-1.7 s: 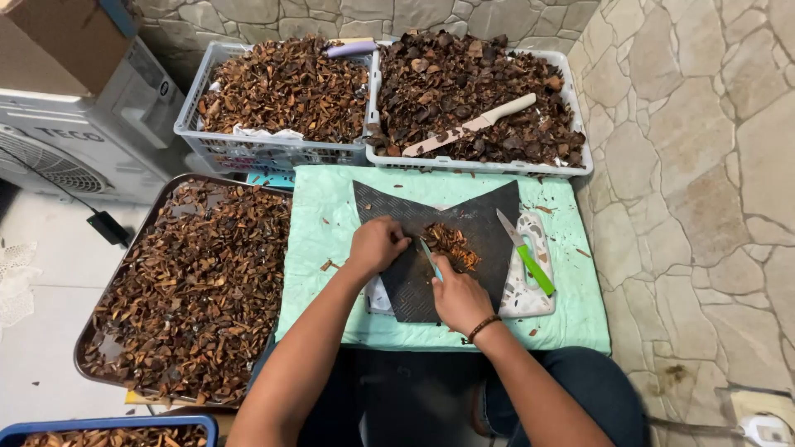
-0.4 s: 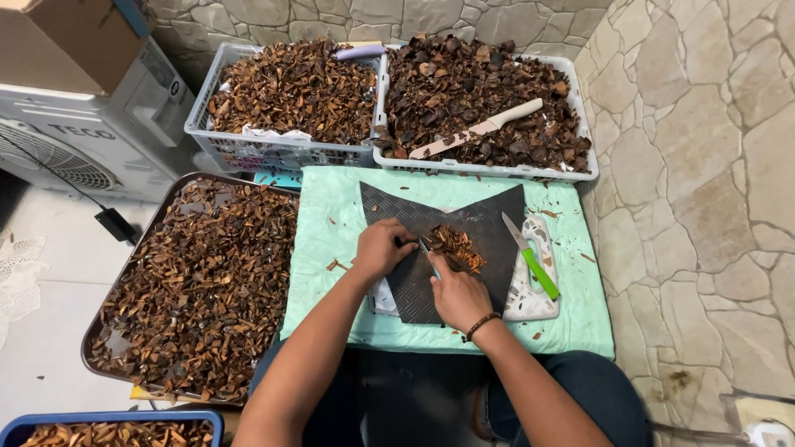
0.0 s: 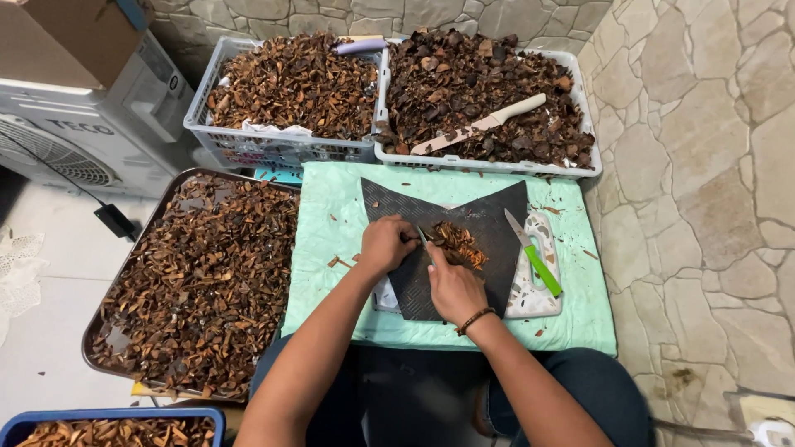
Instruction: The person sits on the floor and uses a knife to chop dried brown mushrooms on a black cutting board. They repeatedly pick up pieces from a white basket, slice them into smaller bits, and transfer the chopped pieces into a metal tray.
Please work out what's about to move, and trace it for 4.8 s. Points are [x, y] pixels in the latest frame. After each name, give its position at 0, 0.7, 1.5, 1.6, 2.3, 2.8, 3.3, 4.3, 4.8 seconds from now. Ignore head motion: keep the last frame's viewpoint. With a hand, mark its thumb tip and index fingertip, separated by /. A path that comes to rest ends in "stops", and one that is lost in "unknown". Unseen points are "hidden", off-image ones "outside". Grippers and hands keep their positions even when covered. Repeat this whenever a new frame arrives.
small knife with light blue handle: [425, 241] [424, 239] [425, 244] [424, 246] [429, 256] [439, 262] [425, 240] stops
left hand: [414, 244]/[413, 239] [411, 249]/[413, 244] [417, 256]/[409, 252] [418, 255]/[410, 253] [418, 253]/[409, 251] [417, 256]/[406, 253] [415, 256]/[407, 253] [419, 255]/[412, 250] [417, 259]/[414, 252]
right hand: [434, 267]/[428, 249] [433, 265]/[429, 248] [433, 275]/[427, 250] [434, 278]/[427, 253] [445, 292]/[435, 267] [450, 285]/[443, 264] [436, 271]/[431, 250] [432, 274]/[427, 249] [433, 278]/[427, 251]

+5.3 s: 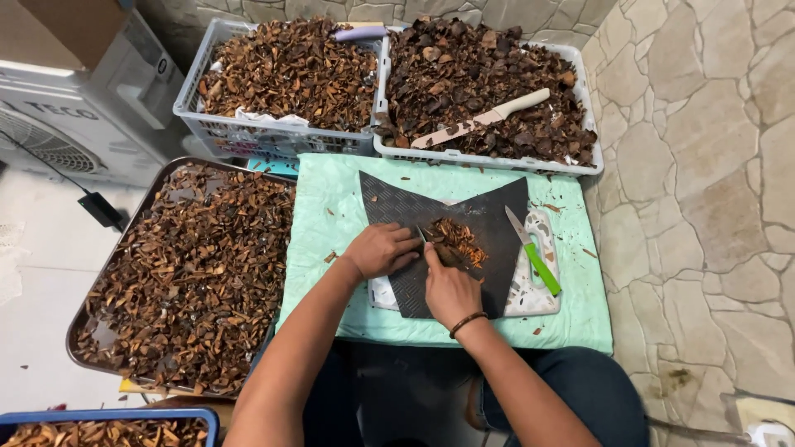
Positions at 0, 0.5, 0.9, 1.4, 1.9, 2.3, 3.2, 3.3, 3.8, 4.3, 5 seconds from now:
small knife with light blue handle: [424, 238] [425, 241] [431, 250] [432, 245] [424, 239] [427, 245] [436, 254] [429, 242] [423, 239] [428, 248] [451, 264]
right hand: [433, 270]/[428, 246] [433, 278]/[429, 251] [444, 288]/[436, 261] [443, 277]/[439, 255] [433, 274]/[428, 248] [436, 285]/[430, 255] [443, 278]/[437, 257] [437, 273]/[433, 252] [432, 274]/[426, 248] [441, 287]/[432, 261] [459, 284]/[454, 269]

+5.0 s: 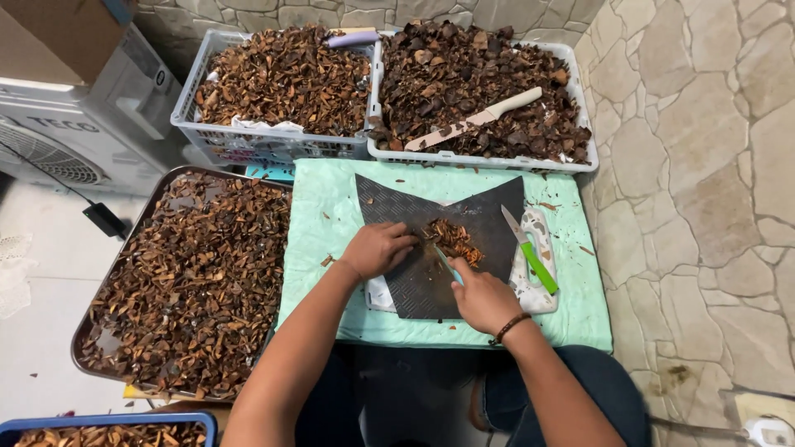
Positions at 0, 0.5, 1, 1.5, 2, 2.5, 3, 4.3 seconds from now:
small knife with light blue handle: [447, 264] [484, 237] [488, 237] [484, 242] [489, 259] stops
left hand: [411, 249]/[410, 244] [414, 241]/[422, 239] [418, 236]/[426, 221] [374, 209]/[376, 189] [306, 187]/[302, 181] [311, 126]/[309, 110] [335, 126]/[317, 116] [334, 117]/[333, 109]
right hand: [455, 284]/[450, 270] [483, 256]/[491, 254] [486, 262]/[493, 245] [476, 263]/[487, 240] [416, 327]/[420, 332] [406, 337]/[415, 333] [406, 341]/[414, 334] [408, 333]/[412, 325]

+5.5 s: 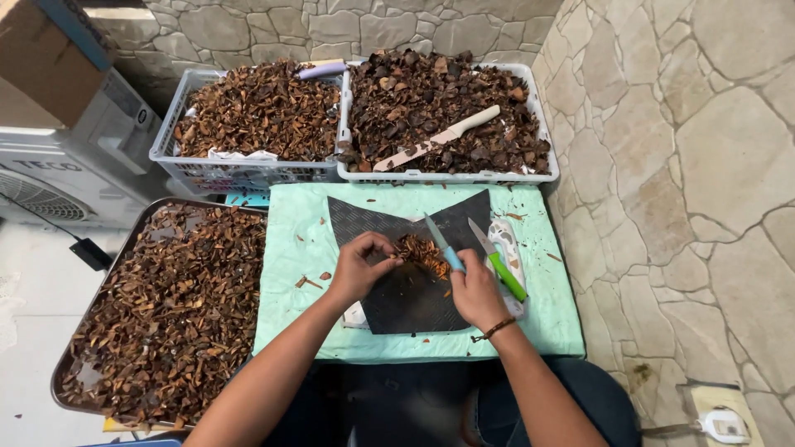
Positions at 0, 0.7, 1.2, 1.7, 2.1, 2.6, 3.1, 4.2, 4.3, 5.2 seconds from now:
small knife with light blue handle: [445, 247] [441, 242] [461, 244] [427, 246] [404, 266] [391, 258] [389, 257] [392, 262] stops
dried brown mushroom piece: [396, 255] [407, 257] [387, 257] [382, 262] [385, 257] stops
left hand: [400, 263]/[392, 253] [407, 262]/[404, 256] [382, 263]/[383, 262] [384, 272]/[379, 260] [384, 263]/[378, 261] stops
right hand: [454, 273]/[456, 260] [431, 264]/[431, 265] [460, 264]/[464, 261] [439, 264]/[439, 260] [416, 290]/[403, 259] [406, 289]/[397, 267] [402, 287]/[394, 265] [402, 282]/[395, 264] [402, 282]/[395, 265] [406, 300]/[399, 278]

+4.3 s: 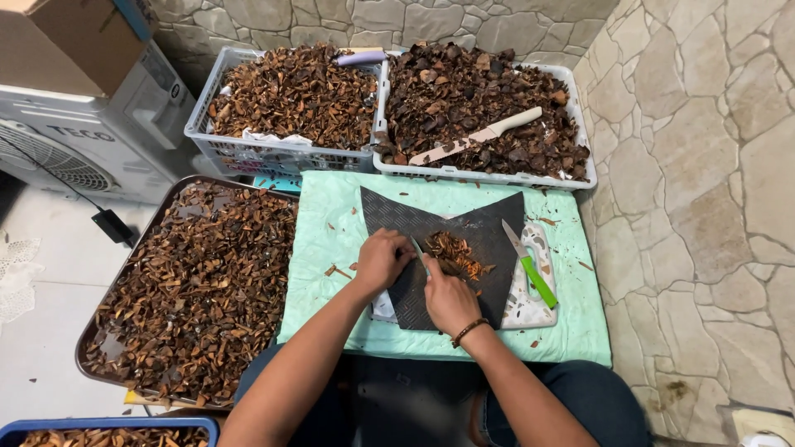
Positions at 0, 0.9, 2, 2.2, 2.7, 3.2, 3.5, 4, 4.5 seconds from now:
right hand: [432, 279]/[424, 261] [435, 298]/[428, 275] [434, 279]/[425, 261] [435, 278]/[425, 259] [437, 276]/[426, 260] [433, 297]/[425, 274] [439, 295]/[434, 278] stops

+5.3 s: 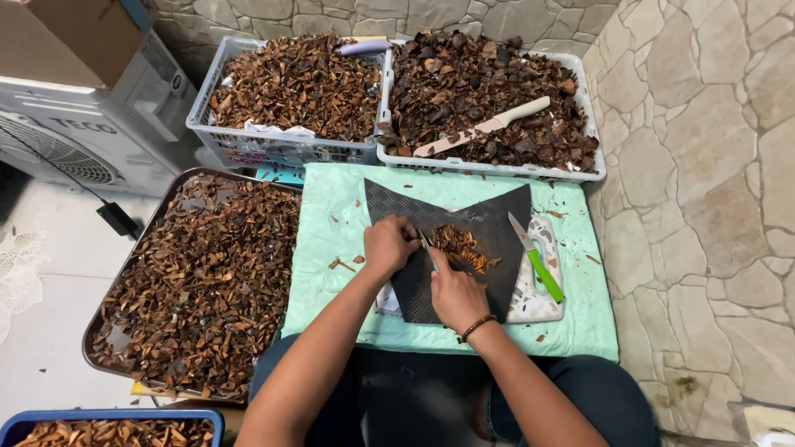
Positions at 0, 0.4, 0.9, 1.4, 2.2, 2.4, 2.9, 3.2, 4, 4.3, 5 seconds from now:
small knife with light blue handle: [427, 247] [425, 244] [424, 245] [428, 255] [495, 248] [488, 254] [490, 247] [471, 245] [435, 271] [450, 261] [442, 253]
left hand: [415, 244]/[412, 238] [416, 245]/[410, 240] [417, 246]/[411, 240] [416, 245]/[412, 240] [424, 239]/[425, 238] [423, 234]/[425, 233] [429, 253]/[432, 234] [447, 243]/[447, 233] [401, 232]/[402, 234] [410, 241]/[411, 239] [416, 246]/[415, 238]
right hand: [436, 273]/[431, 253] [435, 272]/[430, 254] [430, 278]/[427, 255] [437, 289]/[433, 266] [506, 273]/[505, 253] [496, 275]/[495, 254] [494, 266]/[497, 256] [463, 265]/[467, 259] [446, 284]/[450, 281] [459, 275]/[465, 272] [449, 271]/[453, 268]

